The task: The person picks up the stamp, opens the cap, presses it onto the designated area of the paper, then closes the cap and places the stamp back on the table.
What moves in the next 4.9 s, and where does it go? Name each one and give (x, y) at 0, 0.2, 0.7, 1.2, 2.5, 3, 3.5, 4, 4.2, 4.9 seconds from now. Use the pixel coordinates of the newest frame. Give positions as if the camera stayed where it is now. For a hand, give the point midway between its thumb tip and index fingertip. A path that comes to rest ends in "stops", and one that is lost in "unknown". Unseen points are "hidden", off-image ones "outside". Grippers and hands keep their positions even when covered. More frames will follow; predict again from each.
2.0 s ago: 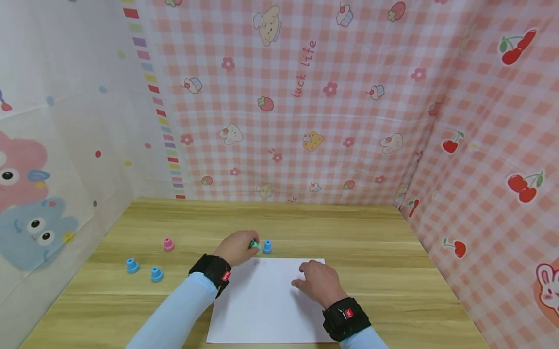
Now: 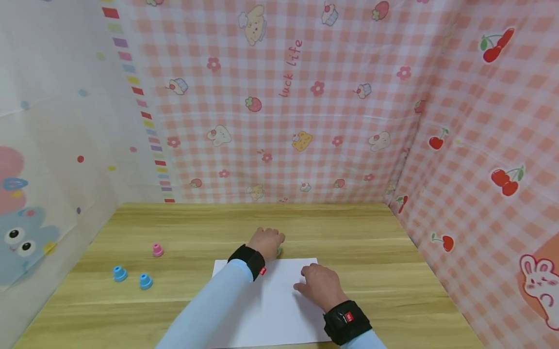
blue stamp: (145, 279) (145, 279) (145, 279) (145, 279) (145, 279) hidden hidden hidden (175, 268) (206, 259)
blue stamp cap: (146, 285) (146, 285) (146, 285) (146, 285) (146, 285) hidden hidden hidden (177, 272) (209, 262)
left hand: (279, 243) (277, 239) (263, 235) (241, 234) (162, 256) (154, 268) (154, 271) (167, 264) (178, 262) (210, 256)

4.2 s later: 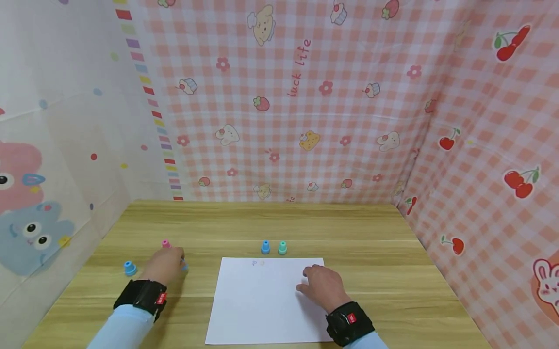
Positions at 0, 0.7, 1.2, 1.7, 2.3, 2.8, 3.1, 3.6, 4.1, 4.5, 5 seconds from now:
blue stamp: (183, 265) (213, 256) (231, 258) (249, 261) (271, 268) (280, 273) (280, 273) (279, 275) (273, 271) (262, 264) (252, 255)
blue stamp cap: (185, 269) (216, 260) (234, 262) (253, 264) (276, 271) (284, 276) (285, 275) (284, 278) (287, 279) stops
left hand: (187, 259) (217, 254) (235, 256) (253, 259) (274, 265) (282, 269) (283, 269) (281, 272) (275, 268) (265, 261) (254, 253)
right hand: (299, 278) (299, 278) (298, 278) (296, 278) (290, 275) (281, 275) (280, 277) (281, 281) (284, 282) stops

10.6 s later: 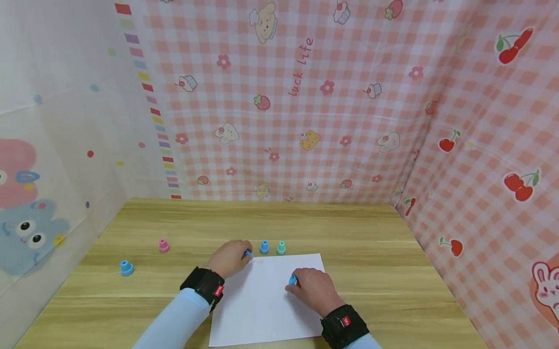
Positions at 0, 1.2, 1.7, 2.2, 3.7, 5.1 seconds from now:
blue stamp: (248, 254) (279, 268) (284, 270) (285, 271) (281, 271) (245, 243)
left hand: (252, 252) (281, 265) (286, 267) (288, 268) (283, 268) (249, 242)
right hand: (289, 283) (287, 278) (285, 276) (285, 275) (282, 273) (293, 284)

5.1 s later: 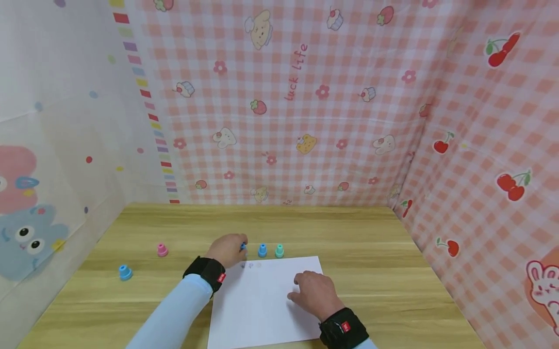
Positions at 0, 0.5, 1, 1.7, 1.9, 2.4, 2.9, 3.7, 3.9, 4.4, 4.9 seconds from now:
left hand: (247, 245) (251, 247) (250, 247) (233, 244) (226, 244) (204, 240) (176, 239) (168, 247) (167, 247) (170, 247) (182, 239)

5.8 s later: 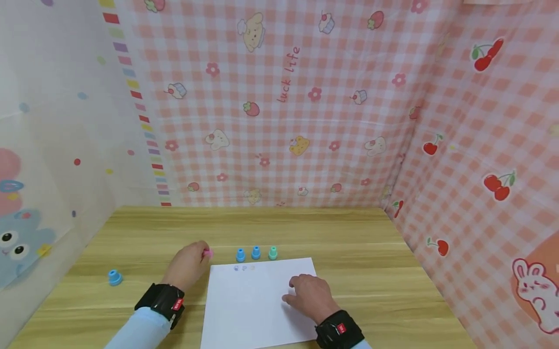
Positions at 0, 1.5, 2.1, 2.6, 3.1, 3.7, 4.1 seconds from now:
pink stamp: (207, 253) (271, 283) (275, 285) (275, 286) (273, 288) (268, 284) (262, 283)
pink stamp cap: (211, 255) (276, 285) (281, 288) (280, 289) (278, 291) (284, 291) (283, 291)
left hand: (212, 250) (275, 280) (280, 283) (279, 284) (276, 285) (271, 281) (266, 280)

